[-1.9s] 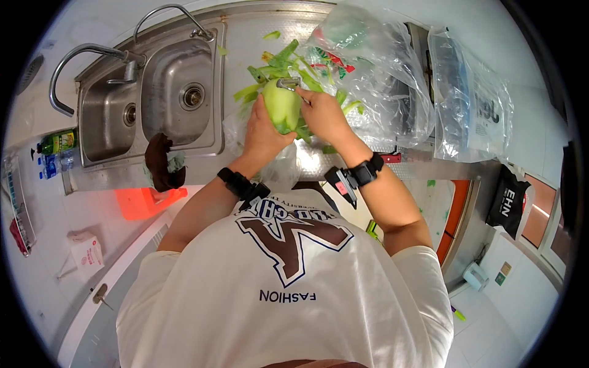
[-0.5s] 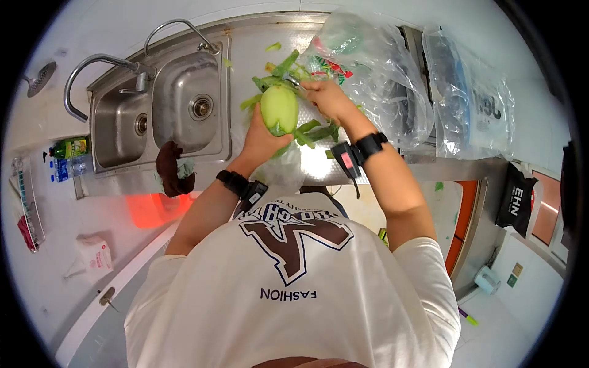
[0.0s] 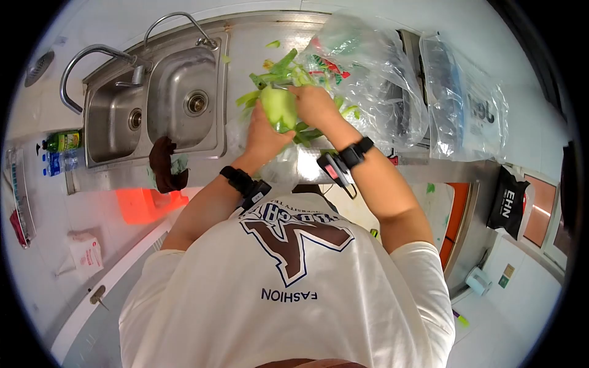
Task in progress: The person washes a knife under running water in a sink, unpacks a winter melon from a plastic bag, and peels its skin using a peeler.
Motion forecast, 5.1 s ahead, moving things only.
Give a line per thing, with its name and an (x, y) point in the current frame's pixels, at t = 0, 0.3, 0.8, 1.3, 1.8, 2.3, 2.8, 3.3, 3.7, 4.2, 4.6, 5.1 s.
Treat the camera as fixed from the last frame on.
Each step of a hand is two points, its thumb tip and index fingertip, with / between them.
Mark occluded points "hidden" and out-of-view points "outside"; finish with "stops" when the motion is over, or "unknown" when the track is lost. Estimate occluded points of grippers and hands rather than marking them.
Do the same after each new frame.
pale green winter melon: (279, 109) (286, 110) (301, 114) (307, 119) (303, 116) (307, 129) (302, 127) (298, 124) stops
metal vegetable peeler: (284, 86) (303, 65) (326, 104) (324, 99) (330, 93) (334, 106) (347, 119) (349, 125) (348, 133) (335, 128) (335, 120) (341, 135)
left hand: (291, 132)/(259, 99) (295, 139)/(266, 99) (309, 142)/(278, 103) (311, 149)/(289, 107) (303, 148)/(284, 106) (313, 135)/(304, 121) (300, 134)/(289, 111) (282, 124)/(287, 100) (253, 99)/(257, 92) (286, 121)/(279, 96) (242, 103)/(244, 95) (260, 85)/(262, 72)
right hand: (299, 96)/(293, 94) (307, 75)/(304, 69) (333, 126)/(333, 109) (335, 115)/(329, 104) (338, 109)/(334, 99) (336, 124)/(335, 114) (348, 137)/(348, 126) (349, 147)/(350, 134) (348, 152)/(351, 139) (336, 142)/(332, 138) (337, 135)/(333, 133) (344, 148)/(341, 145)

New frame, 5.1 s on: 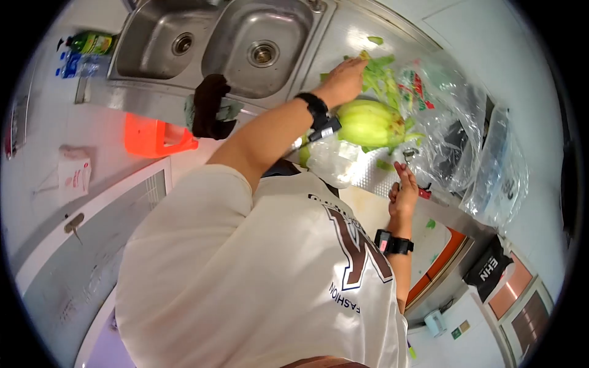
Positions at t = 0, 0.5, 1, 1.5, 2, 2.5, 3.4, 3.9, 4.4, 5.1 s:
pale green winter melon: (369, 124) (369, 124) (371, 124) (369, 124) (365, 112) (367, 115) (364, 111) stops
metal vegetable peeler: (407, 157) (407, 156) (409, 151) (410, 134) (398, 120) (396, 129) (387, 112) (393, 95) (397, 71) (382, 115)
left hand: (359, 74)/(364, 62) (223, 116)/(226, 106) (362, 113)/(366, 94) (366, 140)/(371, 108) (371, 145)/(370, 92) (360, 156)/(376, 146) (360, 154)/(370, 149) (361, 153)/(377, 151) (362, 152)/(373, 152) (375, 154)/(387, 144)
right hand: (405, 170)/(402, 166) (402, 170)/(401, 163) (402, 163)/(399, 160) (403, 142)/(400, 138) (391, 136)/(402, 124) (388, 150)/(396, 137) (383, 137)/(388, 119) (399, 111)/(395, 99) (400, 80)/(396, 72) (386, 140)/(387, 125)

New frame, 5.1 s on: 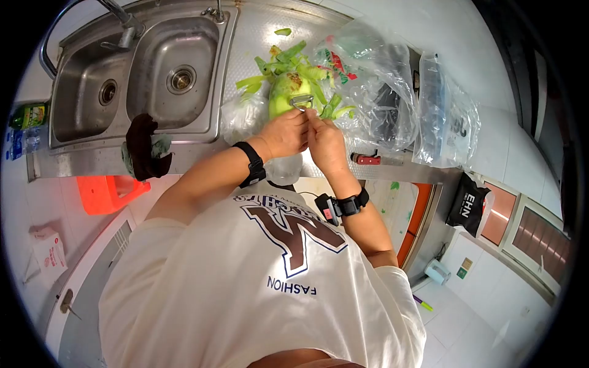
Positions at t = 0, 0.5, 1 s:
metal vegetable peeler: (301, 102) (292, 77) (293, 88)
right hand: (311, 124)/(308, 110) (300, 99)/(297, 84) (302, 113)/(299, 98)

